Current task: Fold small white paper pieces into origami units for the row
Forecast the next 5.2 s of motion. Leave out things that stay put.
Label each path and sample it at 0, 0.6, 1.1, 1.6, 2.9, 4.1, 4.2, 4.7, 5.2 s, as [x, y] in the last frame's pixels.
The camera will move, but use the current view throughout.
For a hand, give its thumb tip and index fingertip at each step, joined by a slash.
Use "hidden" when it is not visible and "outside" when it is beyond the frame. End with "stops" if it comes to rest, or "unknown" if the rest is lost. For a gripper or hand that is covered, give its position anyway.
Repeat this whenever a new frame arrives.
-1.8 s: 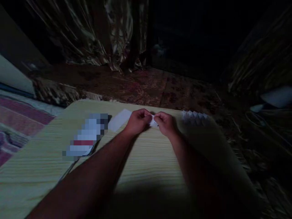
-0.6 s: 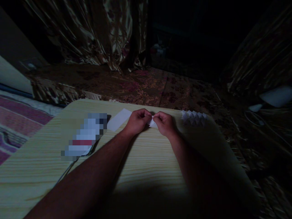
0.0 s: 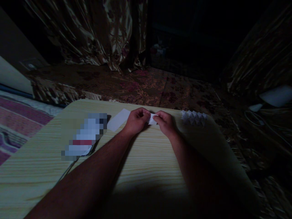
left hand: [151, 114]/[150, 116] [151, 115]/[150, 116] [152, 115]/[151, 117] [153, 116]/[152, 118] [152, 116]/[151, 118] [153, 115]/[151, 117] [153, 116]/[152, 117] [154, 119]/[153, 119] [154, 120]/[153, 119]

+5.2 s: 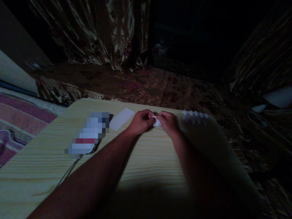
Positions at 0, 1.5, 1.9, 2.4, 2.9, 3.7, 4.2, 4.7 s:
small folded white paper: [157, 122] [155, 117] [157, 118] [152, 110] [152, 112] [151, 112] stops
left hand: [156, 120]/[155, 119] [154, 115]/[152, 117] [156, 119]/[153, 120] [153, 113]/[148, 116] [154, 116]/[152, 117] [154, 116]/[153, 116] [154, 115]/[154, 116] [153, 113]/[152, 114]
right hand: [158, 116]/[158, 120] [157, 114]/[158, 117] [157, 113]/[159, 115] [160, 113]/[162, 114] [157, 114]/[159, 114] [157, 117]/[155, 116] stops

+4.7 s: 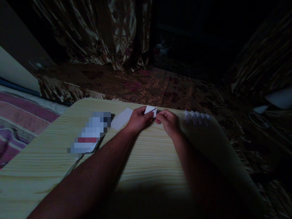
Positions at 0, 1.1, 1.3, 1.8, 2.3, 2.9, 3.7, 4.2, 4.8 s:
small folded white paper: [151, 111] [150, 112] [150, 112] [150, 112] [151, 112] [150, 114] [155, 120] stops
left hand: [154, 113]/[153, 114] [155, 115]/[153, 111] [154, 115]/[153, 112] [154, 115]/[152, 113] [154, 116]/[153, 102] [154, 116]/[153, 110] [155, 115]/[153, 114] stops

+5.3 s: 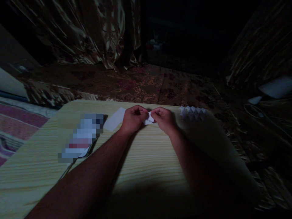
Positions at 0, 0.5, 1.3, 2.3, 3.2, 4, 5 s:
small folded white paper: [149, 119] [150, 120] [150, 118] [151, 119] [150, 117] [145, 111] [145, 110]

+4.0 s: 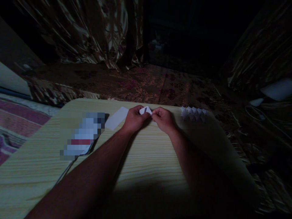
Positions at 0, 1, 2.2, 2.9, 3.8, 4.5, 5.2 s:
small folded white paper: [146, 111] [147, 110] [152, 109] [153, 110] [153, 111] [151, 109] [150, 108]
left hand: [149, 114]/[147, 114] [151, 115]/[146, 107] [152, 115]/[148, 110] [154, 116]/[151, 113] [153, 118]/[151, 113] [152, 115]/[149, 110] [151, 114]/[147, 110]

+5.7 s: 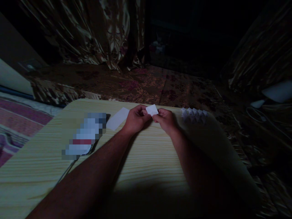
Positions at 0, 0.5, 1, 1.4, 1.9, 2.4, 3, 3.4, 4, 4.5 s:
left hand: [152, 116]/[149, 111] [154, 118]/[152, 113] [152, 115]/[149, 111] [144, 106]/[148, 106] [149, 112]/[147, 110] [150, 112]/[149, 111] [151, 114]/[147, 116] [151, 114]/[147, 115] [153, 114]/[151, 116] [153, 115]/[152, 115]
right hand: [153, 117]/[155, 117] [155, 114]/[155, 116] [153, 114]/[154, 114] [153, 117]/[154, 117] [153, 115]/[154, 114] [157, 110]/[156, 108] [155, 111]/[156, 113] [153, 113]/[157, 112] [154, 113]/[155, 113] [154, 114]/[154, 113]

